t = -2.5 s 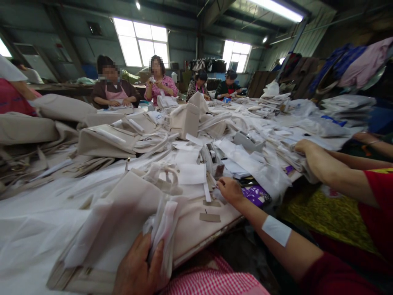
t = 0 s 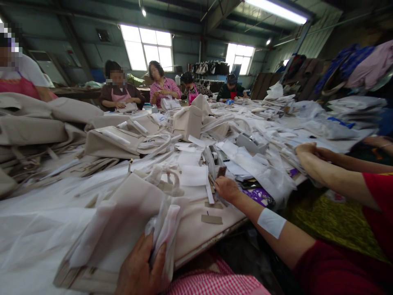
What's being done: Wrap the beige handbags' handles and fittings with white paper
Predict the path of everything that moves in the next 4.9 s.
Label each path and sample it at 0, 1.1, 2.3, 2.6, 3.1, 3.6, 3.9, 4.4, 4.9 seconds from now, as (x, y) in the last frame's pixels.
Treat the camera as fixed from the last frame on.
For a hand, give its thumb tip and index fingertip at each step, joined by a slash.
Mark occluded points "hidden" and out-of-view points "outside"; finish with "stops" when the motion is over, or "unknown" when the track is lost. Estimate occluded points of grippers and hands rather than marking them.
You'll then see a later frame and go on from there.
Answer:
beige handbag: (123, 234) (121, 234) (126, 226) (126, 226) (126, 222) (128, 222) (123, 227) stops
narrow white paper strip: (210, 194) (201, 212) (206, 244) (205, 237) (177, 259) (171, 225) hidden hidden hidden
left hand: (162, 245)/(161, 244) (159, 247)/(159, 249) (161, 236)/(158, 244) (161, 236)/(158, 244) (156, 232)/(159, 240) (155, 233)/(160, 235) (158, 240)/(160, 244) (159, 247)/(159, 239) (158, 249)/(157, 241)
right hand: (217, 184)/(218, 186) (203, 201)/(203, 203) (185, 223)/(184, 219) (192, 216)/(185, 223) (175, 273)/(178, 282) (177, 225)/(178, 234) (169, 229)/(168, 236) (162, 240)/(167, 239) (164, 243)/(165, 237)

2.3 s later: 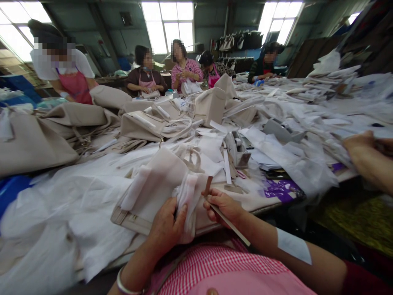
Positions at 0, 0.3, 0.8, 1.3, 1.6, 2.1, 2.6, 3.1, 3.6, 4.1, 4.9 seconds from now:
narrow white paper strip: (226, 220) (226, 213) (200, 226) (193, 199) hidden hidden hidden hidden hidden hidden hidden
left hand: (185, 206)/(183, 212) (185, 206)/(183, 211) (182, 201)/(183, 208) (181, 202)/(185, 205) (183, 208)/(184, 212) (184, 214)/(183, 208) (183, 216)/(182, 210) (184, 213)/(182, 212) (183, 213)/(180, 220) (183, 214)/(179, 218) (182, 209)/(180, 219)
right hand: (207, 199)/(205, 196) (213, 194)/(206, 199) (200, 234)/(201, 242) (198, 200)/(200, 207) (192, 201)/(191, 207) (186, 209)/(190, 209) (187, 212)/(189, 207) (178, 209)/(180, 205) (191, 211)/(189, 211) (190, 204)/(192, 210) (198, 204)/(184, 203)

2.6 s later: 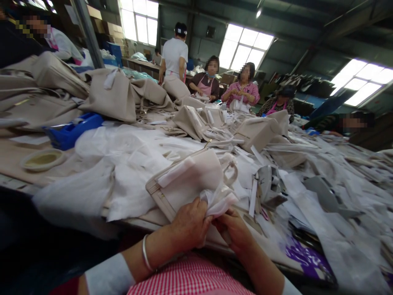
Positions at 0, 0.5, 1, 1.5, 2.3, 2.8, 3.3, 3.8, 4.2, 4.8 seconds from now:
left hand: (210, 217)/(207, 211) (213, 216)/(208, 213) (212, 215)/(205, 220) (213, 216)/(205, 217) (213, 211)/(206, 219) (211, 214)/(206, 220) (210, 210)/(203, 219) (210, 222)/(212, 218) (213, 223)/(211, 218) unknown
right hand: (215, 216)/(217, 213) (212, 209)/(212, 206) (222, 218)/(216, 217) (216, 211)/(216, 218) (229, 216)/(220, 207) (218, 212)/(206, 206) (224, 225)/(216, 218) (210, 220)/(209, 221) (211, 213)/(208, 218) (211, 212)/(213, 220)

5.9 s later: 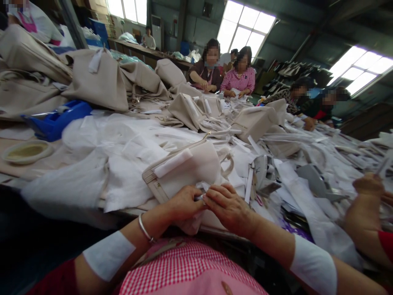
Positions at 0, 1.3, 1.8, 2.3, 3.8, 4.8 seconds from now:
left hand: (209, 202)/(204, 208) (217, 193)/(214, 195) (216, 193)/(211, 193) (215, 193)/(212, 194) (210, 194)/(209, 198) (214, 186)/(213, 193)
right hand: (212, 208)/(202, 202) (290, 180)/(286, 183) (282, 182)/(278, 184) (274, 194)/(275, 198) (212, 199)/(213, 203) (215, 190)/(210, 193)

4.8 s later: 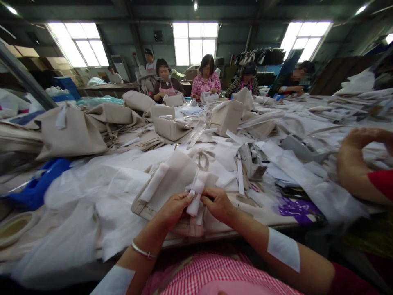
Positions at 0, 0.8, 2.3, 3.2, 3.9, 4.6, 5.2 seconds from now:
beige handbag: (174, 190) (179, 190) (184, 202) (180, 224) (187, 229) (192, 224) (194, 226)
beige strap in translucent sleeve: hidden hidden (166, 147) (166, 176) (185, 172) (195, 170) (193, 170)
left hand: (196, 195)/(200, 201) (159, 187)/(156, 181) (164, 144)/(167, 140) (159, 200)/(151, 170) (191, 189)/(189, 192) (202, 188)/(195, 197) (198, 183)/(200, 193)
right hand: (202, 197)/(198, 201) (204, 179)/(206, 184) (203, 184)/(202, 186) (187, 177)/(171, 172) (204, 187)/(201, 186) (212, 193)/(221, 200) (199, 186)/(204, 190)

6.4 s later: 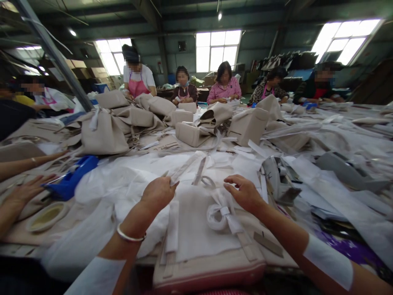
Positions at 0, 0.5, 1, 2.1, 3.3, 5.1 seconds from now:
beige strap in translucent sleeve: (183, 169) (185, 216) (182, 217) (182, 219) (165, 194) (175, 192)
left hand: (180, 184)/(174, 188) (188, 222)/(193, 227) (194, 202)/(197, 213) (154, 139)/(185, 150) (179, 236)/(186, 235) (128, 154)/(135, 150)
right hand: (223, 185)/(221, 184) (209, 162)/(210, 168) (193, 166)/(201, 174) (185, 281)/outside (192, 206)/(190, 212) (226, 245)/(230, 264)

